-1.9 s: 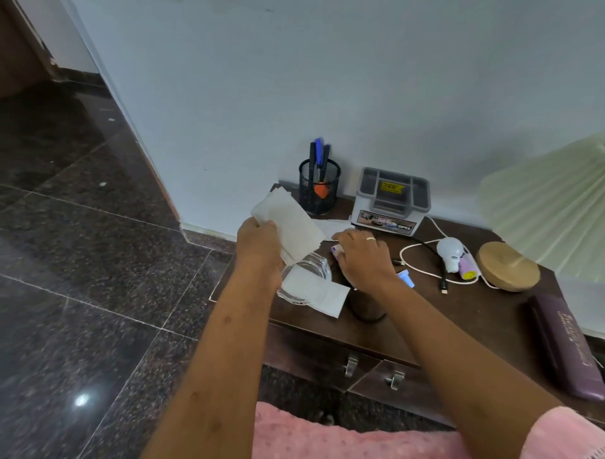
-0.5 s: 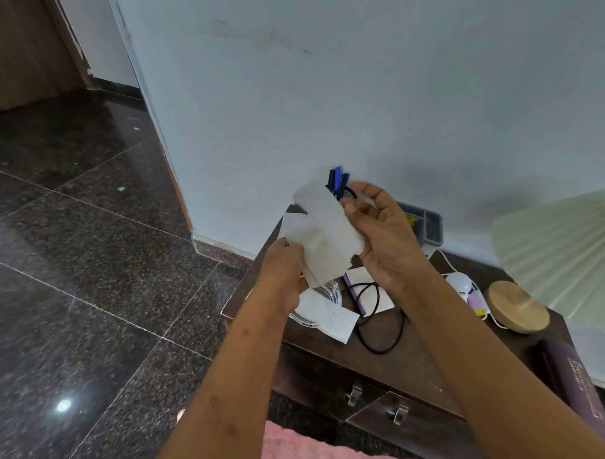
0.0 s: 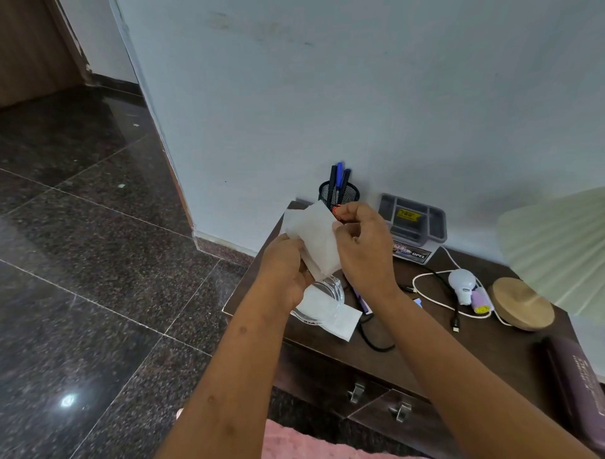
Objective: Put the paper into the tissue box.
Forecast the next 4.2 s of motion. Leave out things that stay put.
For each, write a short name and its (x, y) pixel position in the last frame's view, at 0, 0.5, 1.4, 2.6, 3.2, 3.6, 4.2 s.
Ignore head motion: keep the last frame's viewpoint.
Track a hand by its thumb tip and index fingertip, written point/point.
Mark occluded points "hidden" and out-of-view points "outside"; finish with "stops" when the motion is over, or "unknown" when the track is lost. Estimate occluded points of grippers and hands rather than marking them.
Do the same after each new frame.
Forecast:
stack of white tissues: (310, 241) (302, 243) (242, 243) (268, 237) (262, 232) (252, 231) (258, 235)
white folded tissue: hidden hidden (287, 217) (287, 217) (287, 217) (292, 219) (309, 214)
left hand: (303, 244)/(308, 231) (296, 238)/(294, 230) (227, 242)/(228, 229) (250, 201)/(268, 215) (267, 220)/(259, 218) (250, 222)/(251, 214) (241, 213)/(251, 215)
right hand: (339, 221)/(336, 207) (316, 233)/(310, 213) (296, 235)/(291, 226) (286, 236)/(272, 224) (297, 241)/(279, 218) (287, 247)/(289, 231) (311, 227)/(306, 218)

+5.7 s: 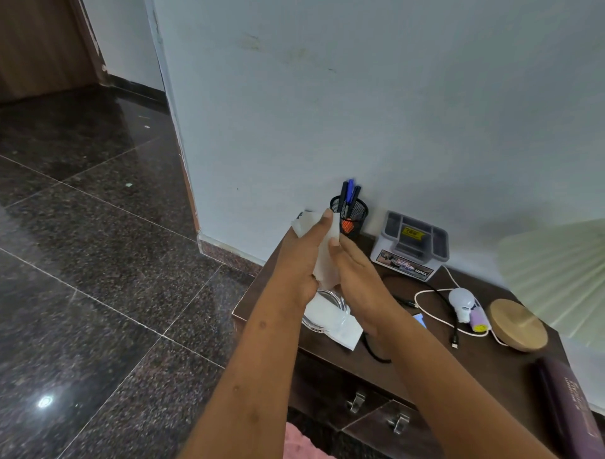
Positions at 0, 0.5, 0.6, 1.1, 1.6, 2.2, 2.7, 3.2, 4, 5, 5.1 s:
stack of white tissues: (323, 248) (340, 241) (348, 248) (409, 238) (420, 222) (423, 230) (419, 232) (419, 231) (426, 239) stops
white folded tissue: (334, 322) (334, 322) (334, 322) (334, 322) (334, 322) (334, 322) (334, 322) (334, 322) (330, 318) (392, 290) (398, 294)
left hand: (331, 213)/(329, 220) (355, 219)/(347, 217) (359, 219)/(347, 217) (394, 242)/(394, 234) (410, 222)/(407, 217) (409, 230)/(412, 220) (408, 234)/(413, 218) (398, 235)/(400, 218) (305, 356)/(309, 330) (325, 346)/(313, 320) (329, 344)/(314, 317)
right hand: (332, 236)/(314, 228) (337, 246)/(331, 230) (349, 248)/(340, 235) (400, 251)/(393, 225) (426, 231)/(422, 218) (420, 231)/(422, 222) (427, 237)/(418, 214) (416, 249)/(424, 216) (352, 352)/(346, 325) (409, 291)/(418, 296) (414, 294)/(418, 285)

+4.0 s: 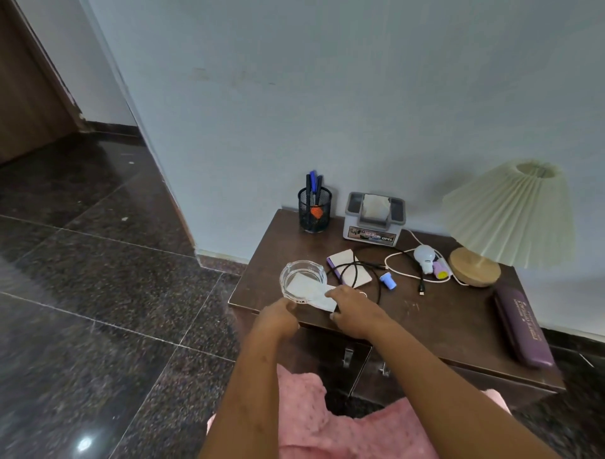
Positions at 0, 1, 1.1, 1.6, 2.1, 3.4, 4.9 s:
white folded tissue: (313, 292) (359, 256) (365, 259) (359, 249) (375, 201) (376, 206) (377, 199)
left hand: (292, 323)/(295, 303) (309, 314)/(298, 295) (312, 311)/(299, 293) (354, 246)/(343, 226) (371, 205)/(366, 193) (370, 197)/(383, 172) (364, 203)/(372, 197)
right hand: (331, 313)/(325, 293) (369, 253)/(375, 255) (374, 254)/(375, 247) (367, 245)/(380, 207) (376, 215)/(377, 208) (388, 205)/(385, 198) (364, 216)/(367, 220)

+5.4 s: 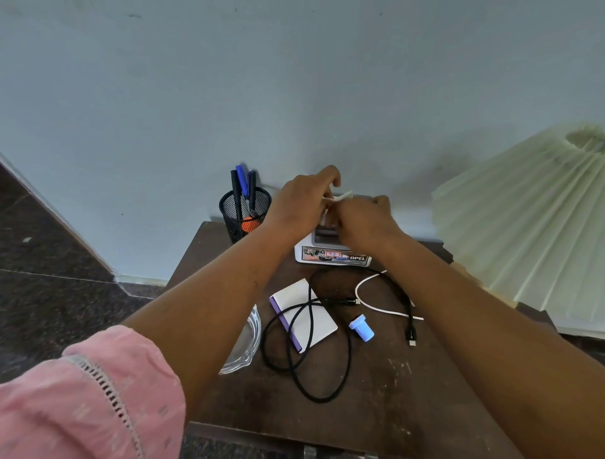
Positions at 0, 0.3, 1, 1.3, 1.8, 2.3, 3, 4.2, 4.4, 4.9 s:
white folded tissue: (337, 199) (338, 210) (343, 180) (338, 196) (332, 204) (336, 204) (338, 206) (331, 212) (331, 209) (336, 206)
left hand: (325, 198)/(336, 183) (327, 194)/(333, 183) (330, 174)/(326, 169) (322, 197)/(328, 181) (323, 207)/(333, 197) (323, 205)/(332, 195) (331, 201)/(332, 192) (317, 207)/(330, 199) (313, 205)/(325, 198) (319, 208)/(328, 200)
right hand: (344, 219)/(330, 218) (342, 202)/(342, 185) (347, 174)/(366, 147) (350, 195)/(338, 189) (336, 212)/(339, 205) (341, 209)/(341, 197) (340, 218)/(341, 198) (342, 218)/(341, 204) (343, 216)/(342, 204) (330, 226)/(339, 229)

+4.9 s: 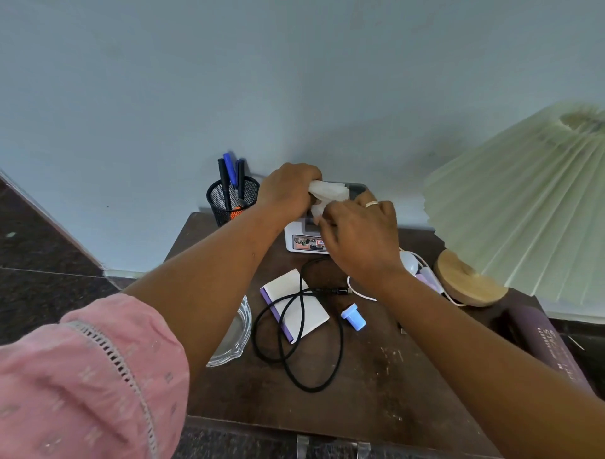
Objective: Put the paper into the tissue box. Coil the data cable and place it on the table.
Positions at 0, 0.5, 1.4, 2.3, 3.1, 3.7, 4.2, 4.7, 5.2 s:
white folded tissue: (327, 194) (332, 195) (325, 202) (325, 200) (322, 202) (324, 208) stops
black data cable: (305, 309) (305, 309) (305, 309) (305, 309) (305, 309) (303, 315) (306, 316) (308, 308) (308, 294)
left hand: (310, 197)/(319, 189) (310, 197)/(321, 189) (319, 197)/(319, 189) (303, 188)/(309, 162) (301, 185)/(307, 180) (269, 315)/(277, 308) (290, 343)/(294, 342) (295, 344)/(295, 341) (281, 354)/(304, 354)
right hand: (321, 214)/(330, 218) (293, 216)/(310, 227) (335, 191)/(330, 176) (347, 199)/(342, 166) (339, 186)/(330, 175) (319, 311)/(308, 293) (360, 306)/(366, 278) (394, 314)/(412, 295) (419, 253)/(413, 246)

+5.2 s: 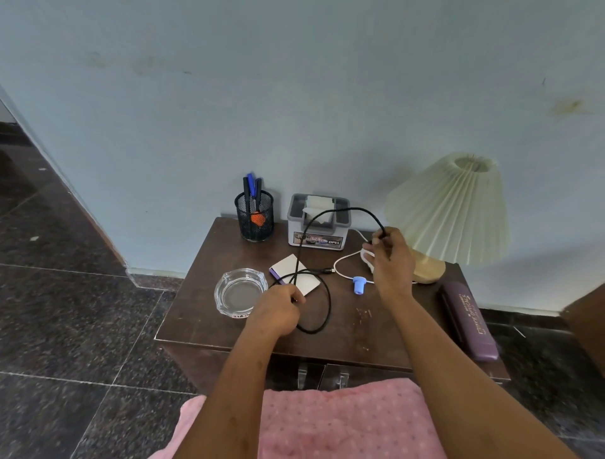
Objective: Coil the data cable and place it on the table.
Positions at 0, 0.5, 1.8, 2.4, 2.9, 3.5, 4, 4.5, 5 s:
black data cable: (307, 270) (337, 319) (291, 320) (320, 305) (280, 293) (321, 289) (277, 275) (315, 288) (271, 275)
left hand: (290, 305)/(305, 305) (318, 294)/(333, 269) (250, 265)/(254, 236) (312, 271)/(347, 277) (266, 251)/(276, 244) (315, 274)/(347, 277) (272, 250)/(286, 234) (313, 279)/(329, 279) (265, 250)/(289, 238)
right hand: (378, 240)/(374, 235) (363, 301)/(346, 278) (267, 307)/(282, 322) (329, 255)/(330, 279) (275, 305)/(287, 330) (329, 250)/(331, 265) (284, 294)/(289, 319) (321, 265)/(326, 275) (297, 282)/(307, 306)

